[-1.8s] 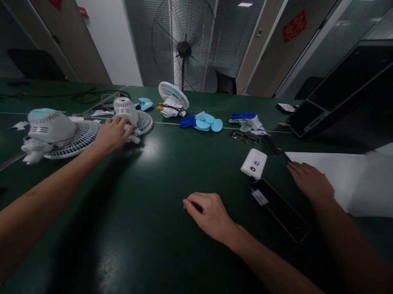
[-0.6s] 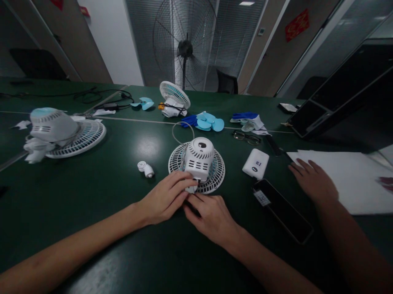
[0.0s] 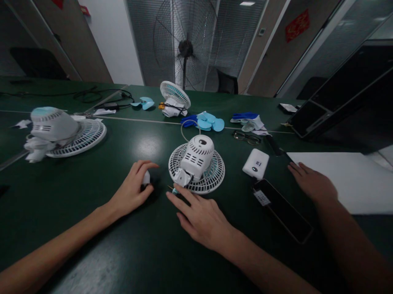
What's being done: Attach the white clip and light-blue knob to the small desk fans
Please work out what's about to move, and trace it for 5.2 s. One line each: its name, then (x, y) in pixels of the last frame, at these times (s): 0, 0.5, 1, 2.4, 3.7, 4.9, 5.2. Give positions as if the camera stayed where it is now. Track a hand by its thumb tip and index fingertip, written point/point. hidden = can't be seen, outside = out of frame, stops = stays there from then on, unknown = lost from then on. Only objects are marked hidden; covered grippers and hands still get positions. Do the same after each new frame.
white plastic clip: (146, 178) (160, 177) (160, 186) (172, 191) (178, 185) (184, 189) (183, 188)
light-blue knob: (174, 191) hidden hidden (191, 190) (193, 186) (201, 180) (195, 183)
left hand: (150, 183)/(158, 170) (168, 181)/(164, 160) (166, 185)/(170, 166) (177, 192)/(170, 170) (175, 190)/(179, 175) (184, 204)/(183, 184) (183, 204)/(183, 184)
right hand: (180, 214)/(168, 194) (172, 232)/(164, 206) (165, 234)/(162, 212) (196, 194)/(191, 187) (199, 191)/(196, 183) (205, 184)/(203, 183) (201, 187)/(198, 187)

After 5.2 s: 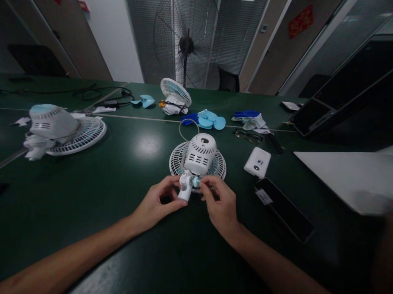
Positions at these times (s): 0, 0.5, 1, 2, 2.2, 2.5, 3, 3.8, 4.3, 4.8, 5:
light-blue knob: (196, 182) (195, 184) (192, 181) (190, 185) (190, 183) (190, 182) (190, 185) stops
left hand: (185, 203)/(184, 182) (184, 203)/(185, 180) (184, 200)/(184, 178) (183, 195)/(189, 177) stops
right hand: (202, 186)/(200, 186) (201, 187)/(199, 187) (200, 184)/(195, 181) (198, 195)/(191, 187) (198, 199)/(190, 190) (199, 200)/(193, 186) (201, 195)/(196, 177) (203, 191)/(199, 176) (202, 194)/(197, 181) (196, 189)/(193, 183) (195, 189)/(194, 188)

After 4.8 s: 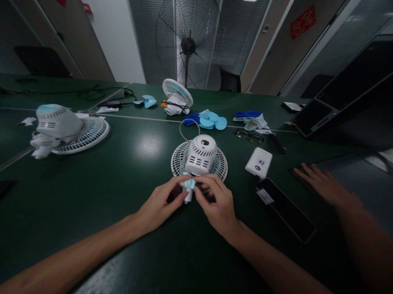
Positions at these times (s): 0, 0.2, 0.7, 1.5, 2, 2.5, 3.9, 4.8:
right hand: (198, 188)/(194, 182) (197, 187)/(195, 186) (199, 191)/(195, 184) (199, 189)/(193, 182) (197, 188)/(196, 188) (210, 193)/(196, 189) (196, 196)/(190, 192) (197, 191)/(189, 183)

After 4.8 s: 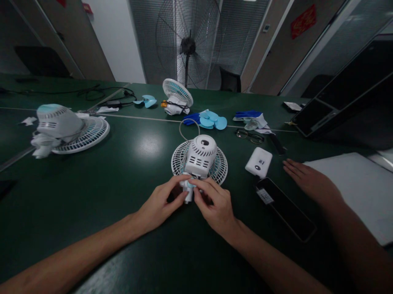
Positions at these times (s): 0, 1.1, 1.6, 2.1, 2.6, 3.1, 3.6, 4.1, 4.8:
right hand: (197, 190)/(189, 183) (196, 188)/(190, 180) (193, 189)/(193, 191) (198, 185)/(199, 190) (194, 187)/(195, 191) (195, 190)/(193, 185) (197, 192)/(193, 183) (196, 189)/(193, 188) (199, 189)/(190, 187)

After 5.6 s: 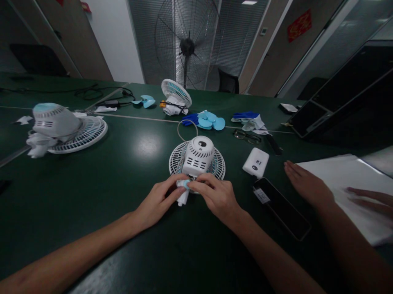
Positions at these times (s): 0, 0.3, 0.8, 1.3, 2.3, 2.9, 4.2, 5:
right hand: (197, 187)/(188, 185) (195, 191)/(188, 181) (191, 186)/(195, 190) (192, 190)/(191, 186) (195, 192)/(191, 184) (197, 192)/(191, 183) (197, 190)/(191, 186) (192, 187)/(196, 193)

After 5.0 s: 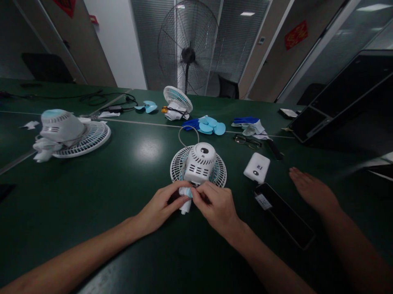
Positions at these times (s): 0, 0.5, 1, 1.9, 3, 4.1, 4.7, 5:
right hand: (194, 192)/(197, 198) (193, 195)/(196, 198) (198, 195)/(190, 191) (194, 194)/(191, 191) (197, 196)/(189, 189) (196, 198)/(188, 191) (195, 198)/(191, 191) (193, 195)/(194, 195)

